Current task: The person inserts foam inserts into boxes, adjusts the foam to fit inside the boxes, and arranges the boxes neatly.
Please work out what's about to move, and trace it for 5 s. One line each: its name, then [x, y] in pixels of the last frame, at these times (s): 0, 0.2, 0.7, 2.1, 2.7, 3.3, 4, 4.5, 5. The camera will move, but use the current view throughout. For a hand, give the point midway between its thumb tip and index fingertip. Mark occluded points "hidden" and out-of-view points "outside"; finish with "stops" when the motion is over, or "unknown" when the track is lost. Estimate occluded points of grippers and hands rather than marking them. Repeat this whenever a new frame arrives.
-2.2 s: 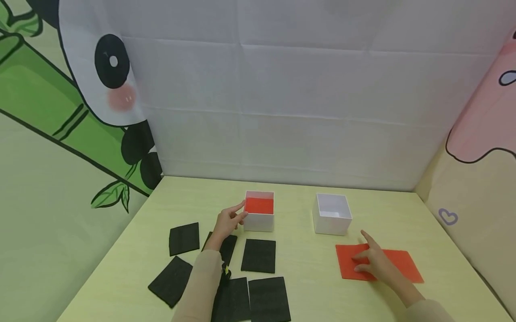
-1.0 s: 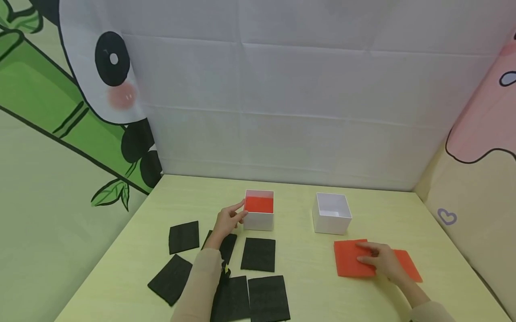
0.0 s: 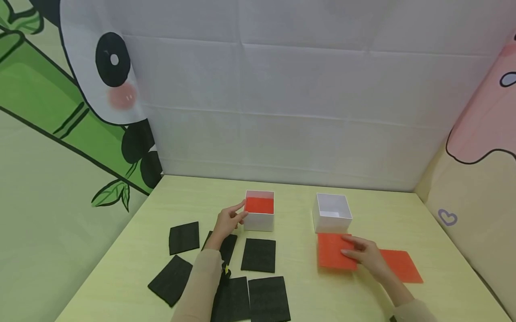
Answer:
red foam square: [336, 251] [332, 249] [324, 244] [301, 225] [291, 217] [281, 208] [268, 197] [261, 197] [259, 199]
right hand: [333, 242] [329, 240] [321, 236] [302, 217] [292, 209] [283, 201] [270, 190] [263, 190] [260, 192]

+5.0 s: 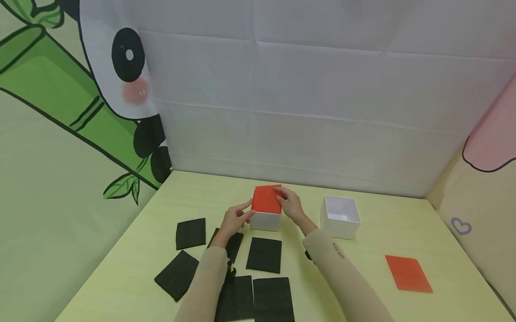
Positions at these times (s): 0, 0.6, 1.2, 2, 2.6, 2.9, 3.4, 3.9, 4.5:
right hand: [268, 192] [268, 196] [266, 201] [249, 215] [246, 215] [246, 216] [255, 215] [259, 212] [270, 213]

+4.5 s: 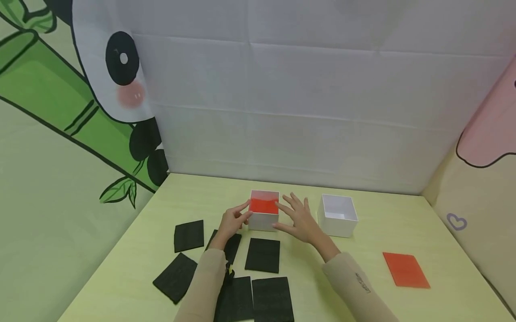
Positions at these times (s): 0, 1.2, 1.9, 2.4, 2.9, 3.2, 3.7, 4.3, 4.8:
right hand: [268, 214] [299, 221] [321, 230] [338, 239] [355, 248] [362, 253] [376, 261] [385, 268] [388, 271]

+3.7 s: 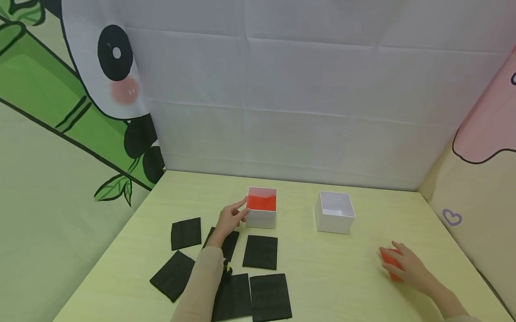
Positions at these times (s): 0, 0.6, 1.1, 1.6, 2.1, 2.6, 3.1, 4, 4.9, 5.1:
red foam square: [395, 264] [400, 265] [400, 265] [404, 265] [409, 269] [410, 267] [406, 264] [389, 259] [369, 254] [362, 251]
right hand: [373, 257] [382, 264] [384, 267] [390, 264] [401, 265] [410, 264] [402, 263] [389, 254] [369, 248] [363, 245]

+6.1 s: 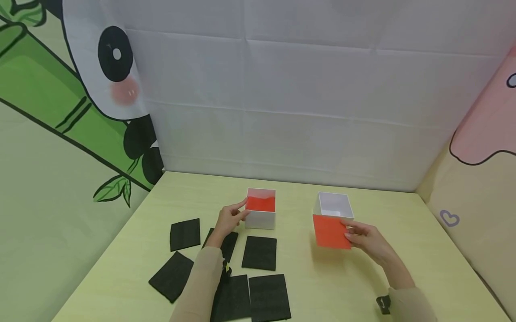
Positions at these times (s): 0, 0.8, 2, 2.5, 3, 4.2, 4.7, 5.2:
red foam square: [331, 232] [309, 214] [284, 197] [272, 196] [264, 197] [260, 199] stops
right hand: [335, 228] [313, 210] [289, 194] [275, 193] [268, 193] [261, 201] [246, 207] [240, 213]

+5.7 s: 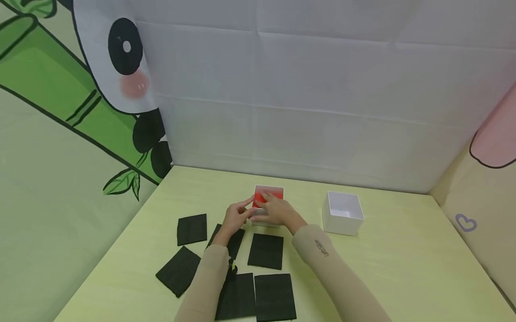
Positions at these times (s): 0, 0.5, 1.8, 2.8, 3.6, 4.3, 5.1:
left hand: [249, 201] [249, 201] [258, 206] [271, 222] [276, 230] [278, 235] [281, 244]
right hand: [246, 210] [249, 208] [283, 204] [318, 209] [347, 209] [354, 207] [352, 207]

